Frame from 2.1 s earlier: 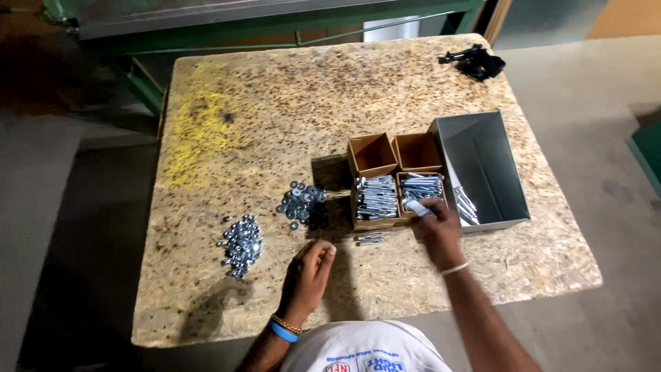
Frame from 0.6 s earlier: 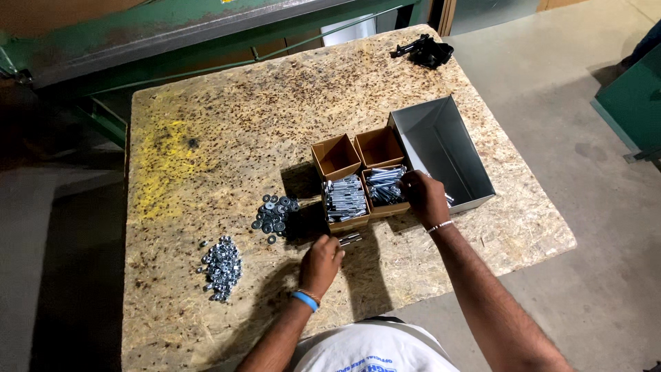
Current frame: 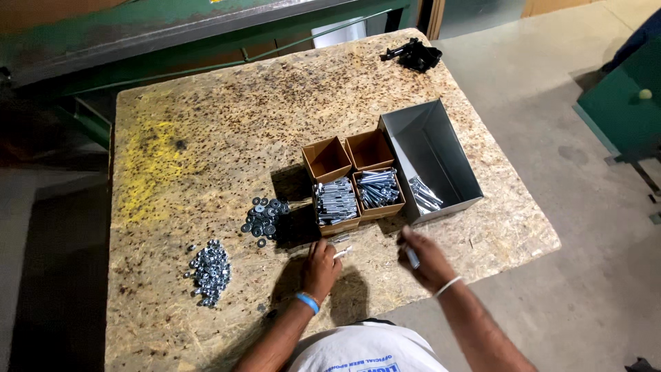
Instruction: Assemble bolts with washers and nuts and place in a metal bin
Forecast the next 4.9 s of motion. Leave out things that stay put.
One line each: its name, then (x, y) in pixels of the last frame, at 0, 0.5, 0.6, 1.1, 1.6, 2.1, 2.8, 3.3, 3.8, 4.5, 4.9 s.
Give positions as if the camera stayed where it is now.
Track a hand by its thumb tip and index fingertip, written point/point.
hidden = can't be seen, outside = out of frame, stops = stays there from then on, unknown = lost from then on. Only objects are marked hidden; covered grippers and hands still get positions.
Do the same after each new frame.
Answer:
silver bolt: (411, 255) (326, 260) (316, 263) (311, 286) (313, 268) (311, 262) (293, 259) (305, 263) (298, 265) (293, 254) (288, 254)
slotted metal sleeve: (341, 253) (299, 277) (285, 279) (281, 294) (285, 277) (289, 267) (281, 262) (291, 266) (289, 267) (286, 259) (280, 260)
left hand: (334, 257)/(331, 257) (288, 284)/(289, 276) (273, 290)/(275, 280) (269, 297)/(272, 289) (274, 282)/(275, 276) (272, 271)/(274, 264) (267, 268)/(267, 258) (280, 272)/(279, 263) (286, 272)/(285, 262) (274, 267)/(274, 257) (276, 269)/(271, 256)
right hand: (405, 231)/(399, 239) (333, 263)/(327, 260) (321, 263)/(316, 263) (310, 268)/(300, 273) (320, 254)/(307, 261) (318, 250)/(307, 257) (300, 257)/(308, 263) (290, 283)/(285, 250) (291, 279)/(289, 259) (294, 262)/(287, 253) (300, 255)/(288, 247)

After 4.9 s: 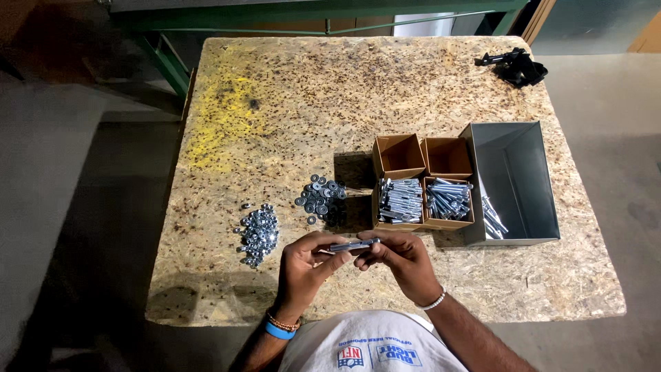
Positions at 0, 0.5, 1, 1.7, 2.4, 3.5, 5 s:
silver bolt: (362, 244) (359, 248) (356, 249) (359, 257) (366, 266) (369, 265) (392, 309)
slotted metal sleeve: (348, 246) (348, 251) (344, 252) (349, 257) (356, 266) (362, 269) (380, 301)
left hand: (348, 256)/(345, 241) (353, 257)/(350, 246) (345, 258)/(343, 246) (339, 261)/(342, 253) (353, 271)/(353, 261) (365, 275)/(356, 275) (368, 303)/(374, 275)
right hand: (373, 248)/(361, 236) (375, 239)/(376, 259) (369, 252)/(366, 260) (371, 264)/(366, 267) (357, 280)/(358, 260) (360, 276)/(361, 267) (390, 325)/(398, 302)

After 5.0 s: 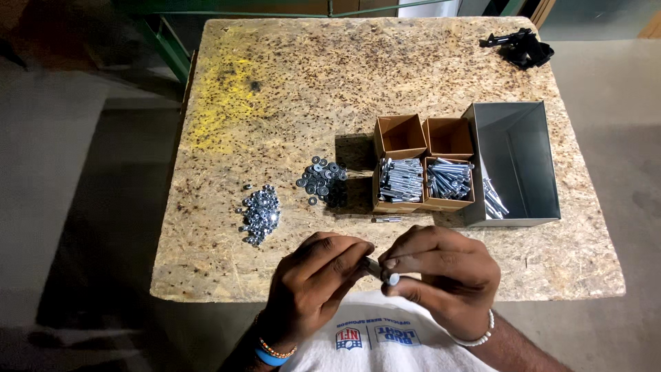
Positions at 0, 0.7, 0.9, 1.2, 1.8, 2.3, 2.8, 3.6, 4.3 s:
silver bolt: (386, 276) (377, 251) (373, 247) (373, 242) (378, 236) (369, 241) (367, 241) (392, 221) (388, 228)
slotted metal sleeve: (374, 269) (372, 254) (368, 251) (368, 246) (373, 237) (365, 244) (363, 244) (387, 225) (380, 230)
flat metal washer: (312, 200) (312, 200) (312, 200) (312, 200) (312, 200) (312, 200) (312, 200) (312, 200) (328, 208)
left hand: (363, 270)/(369, 244) (366, 260)/(367, 283) (361, 254)/(374, 278) (362, 248)/(372, 272) (366, 241)/(385, 239) (357, 244)/(380, 233) (357, 244)/(379, 236) (310, 212)/(304, 202) (328, 210)/(328, 203)
right hand: (384, 291)/(392, 269) (386, 257)/(375, 242) (387, 252)/(375, 236) (379, 247)/(371, 227) (377, 236)/(369, 226) (370, 244)/(363, 233) (368, 243)/(359, 234) (408, 214)/(403, 206) (408, 232)/(407, 220)

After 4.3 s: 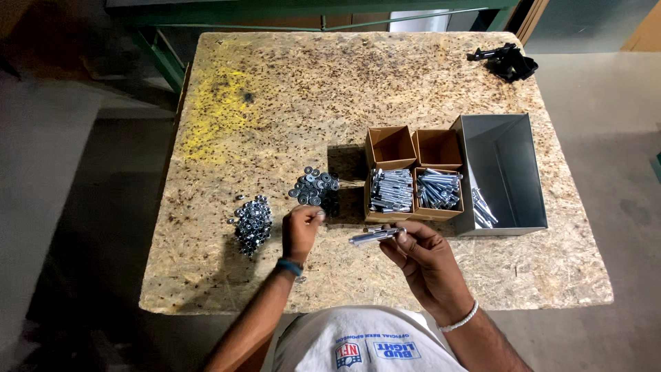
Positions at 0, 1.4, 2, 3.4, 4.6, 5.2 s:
silver bolt: (380, 235) (349, 227) (357, 233) (357, 254) (351, 256) (368, 251)
slotted metal sleeve: (372, 237) (348, 226) (355, 231) (353, 253) (348, 254) (358, 250)
flat metal washer: (320, 215) (304, 234) (322, 242) (322, 282) (318, 269) (335, 245)
silver hex nut: hidden hidden (249, 245) (334, 254) (331, 252) hidden
left hand: (321, 217)/(321, 210) (252, 244)/(245, 238) (249, 249)/(251, 244) (336, 261)/(337, 247) (336, 257)/(336, 252) (338, 239)/(329, 264)
right hand: (400, 238)/(399, 226) (353, 239)/(344, 240) (366, 244)/(354, 244) (362, 259)/(353, 254) (360, 252)/(356, 269) (356, 260)/(360, 237)

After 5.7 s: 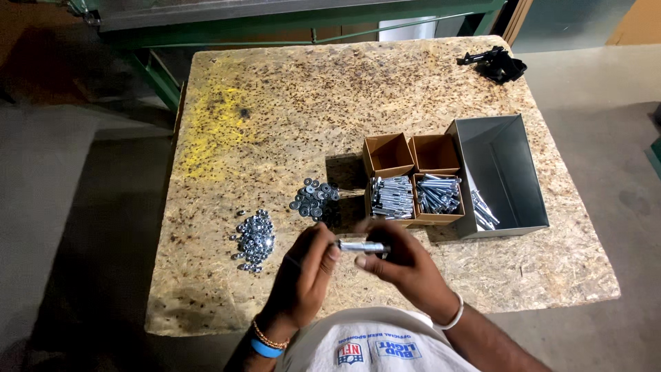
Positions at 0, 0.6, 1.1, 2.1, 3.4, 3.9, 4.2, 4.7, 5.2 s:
silver bolt: (367, 247) (355, 249) (361, 261) (351, 255) (347, 246) (351, 248) (357, 250) stops
slotted metal sleeve: (357, 247) (349, 249) (354, 260) (338, 251) (337, 244) (342, 248) (345, 249) (347, 245) (350, 248)
flat metal washer: (339, 246) (337, 249) (341, 259) (322, 248) (314, 242) (322, 248) (324, 249) (325, 251) (334, 252)
left hand: (337, 249)/(337, 257) (332, 254)/(336, 256) (336, 263)/(335, 267) (317, 243)/(322, 267) (307, 240)/(313, 260) (314, 244)/(319, 263) (316, 242)/(322, 269) (313, 244)/(319, 268) (327, 248)/(331, 268)
right hand: (358, 263)/(362, 244) (359, 259)/(359, 246) (364, 252)/(363, 275) (355, 270)/(349, 244) (354, 268)/(349, 240) (366, 257)/(364, 239) (362, 265)/(360, 246) (365, 256)/(363, 260) (375, 241)/(366, 239)

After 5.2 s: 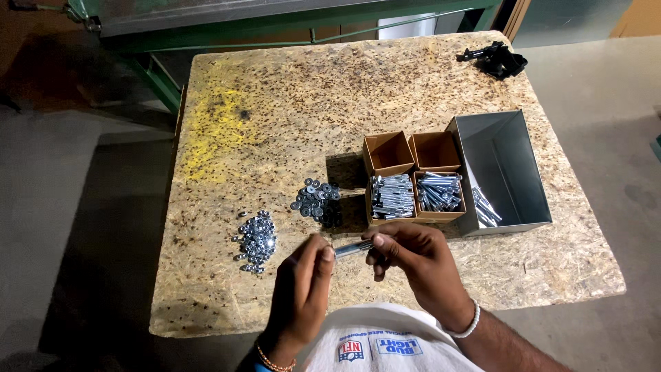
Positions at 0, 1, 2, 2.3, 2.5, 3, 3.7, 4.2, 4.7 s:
silver bolt: (357, 247) (362, 247) (362, 247) (362, 246) (362, 246) (363, 242) (369, 249) (396, 258) (399, 262)
slotted metal sleeve: (350, 249) (350, 250) (351, 250) (351, 249) (351, 249) (352, 245) (358, 252) (385, 259) (387, 264)
flat metal washer: (334, 253) (330, 256) (329, 256) (329, 255) (329, 255) (333, 249) (339, 256) (364, 261) (366, 266)
silver hex nut: hidden hidden (324, 257) (323, 257) (323, 257) (328, 250) hidden hidden (362, 266)
left hand: (327, 250)/(331, 269) (328, 256)/(329, 270) (322, 258)/(328, 271) (323, 250)/(322, 279) (313, 249)/(324, 272) (326, 266)/(327, 254) (335, 253)/(330, 277) (361, 264)/(360, 273) (364, 272)/(365, 267)
right hand: (375, 242)/(366, 240) (372, 252)/(369, 237) (372, 251)/(369, 237) (371, 250)/(367, 237) (371, 250)/(369, 237) (375, 245)/(372, 234) (380, 248)/(377, 246) (402, 268)/(402, 242) (409, 273)/(408, 248)

